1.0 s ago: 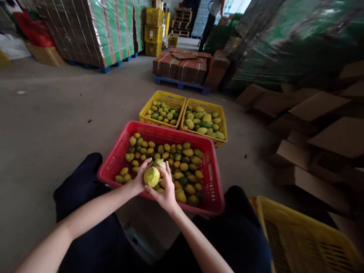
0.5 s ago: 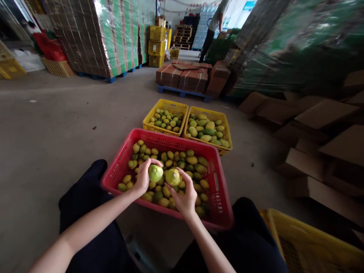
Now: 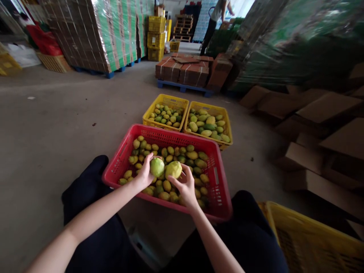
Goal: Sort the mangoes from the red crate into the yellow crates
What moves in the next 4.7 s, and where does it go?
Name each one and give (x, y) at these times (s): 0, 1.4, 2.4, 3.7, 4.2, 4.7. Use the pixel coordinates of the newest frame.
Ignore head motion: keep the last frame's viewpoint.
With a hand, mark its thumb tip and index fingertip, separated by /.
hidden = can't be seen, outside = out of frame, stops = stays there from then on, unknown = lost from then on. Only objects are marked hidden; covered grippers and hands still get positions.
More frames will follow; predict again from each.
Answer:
yellow mango: hidden (180, 175) (183, 171) (176, 175) (176, 175) (167, 165)
large ridged yellow-green mango: (157, 167) (157, 166) (166, 165) (157, 168) (155, 167) (147, 160)
left hand: (153, 153)/(158, 159) (155, 158)/(164, 160) (170, 177)/(169, 158) (155, 158)/(159, 153) (153, 157)/(158, 152) (145, 153)/(149, 147)

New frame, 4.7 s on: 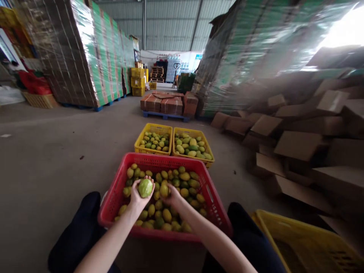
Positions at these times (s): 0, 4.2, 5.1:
large ridged yellow-green mango: (145, 188) hidden (162, 191)
small smooth green mango: hidden (190, 185) (178, 191)
right hand: (164, 177)/(163, 183) (191, 179)/(188, 180) (174, 197)/(177, 185)

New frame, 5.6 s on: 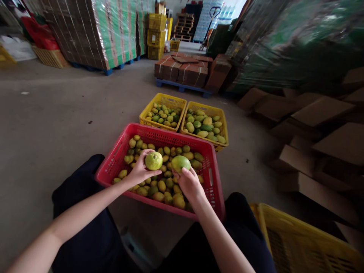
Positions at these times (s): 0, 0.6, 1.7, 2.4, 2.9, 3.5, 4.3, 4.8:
large ridged yellow-green mango: (154, 161) (155, 164) (150, 173) (158, 176) (159, 177) (176, 169) (174, 175) (173, 176)
small smooth green mango: (180, 164) (174, 168) (167, 174) (161, 167) (158, 162) (159, 165) (158, 171) (158, 171)
left hand: (162, 171)/(153, 154) (162, 176)/(156, 156) (150, 159)/(155, 164) (154, 165)/(161, 167) (157, 160)/(162, 164) (161, 177)/(162, 157) (156, 161)/(163, 175) (156, 162)/(163, 171)
right hand: (181, 166)/(179, 160) (170, 176)/(179, 162) (169, 169)/(171, 171) (154, 179)/(159, 169) (155, 183)/(164, 167) (169, 174)/(181, 161) (177, 165)/(172, 170) (175, 167)/(170, 172)

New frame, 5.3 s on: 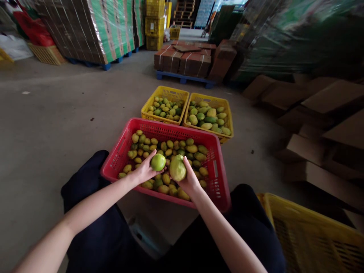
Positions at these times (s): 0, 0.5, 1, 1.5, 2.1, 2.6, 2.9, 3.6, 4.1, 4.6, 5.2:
large ridged yellow-green mango: (177, 168) (180, 168) (181, 168) (179, 171) (180, 167) (176, 168) (176, 171) (174, 179) (175, 167) (176, 165) (174, 168)
small smooth green mango: (158, 162) (154, 162) (153, 160) (154, 162) (156, 159) (155, 166) (155, 164) (156, 173) (158, 161) (161, 162) (156, 163)
left hand: (156, 150)/(161, 157) (154, 152)/(161, 159) (152, 151)/(156, 156) (150, 153)/(158, 155) (151, 152)/(157, 153) (154, 155)/(159, 160) (154, 155)/(160, 159) (161, 159)/(164, 169) (155, 155)/(162, 157) (164, 160)/(165, 154) (155, 153)/(162, 157)
right hand: (181, 156)/(176, 159) (183, 158)/(178, 160) (184, 157)/(179, 159) (182, 158)/(178, 160) (184, 157)/(181, 159) (178, 158)/(174, 160) (182, 157)/(172, 162) (176, 163)/(169, 170) (178, 161)/(173, 160) (178, 161)/(178, 157) (179, 161)/(173, 159)

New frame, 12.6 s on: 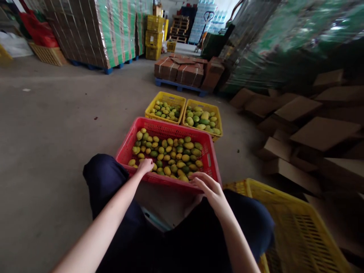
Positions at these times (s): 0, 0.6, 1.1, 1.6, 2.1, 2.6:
plump light green mango: hidden hidden hidden (181, 144) (201, 152) (201, 148)
right hand: (195, 178)/(191, 177) (180, 160)/(179, 159) (177, 171)/(173, 167) (180, 148)/(180, 142) (202, 143)/(197, 144) (204, 143)/(201, 143)

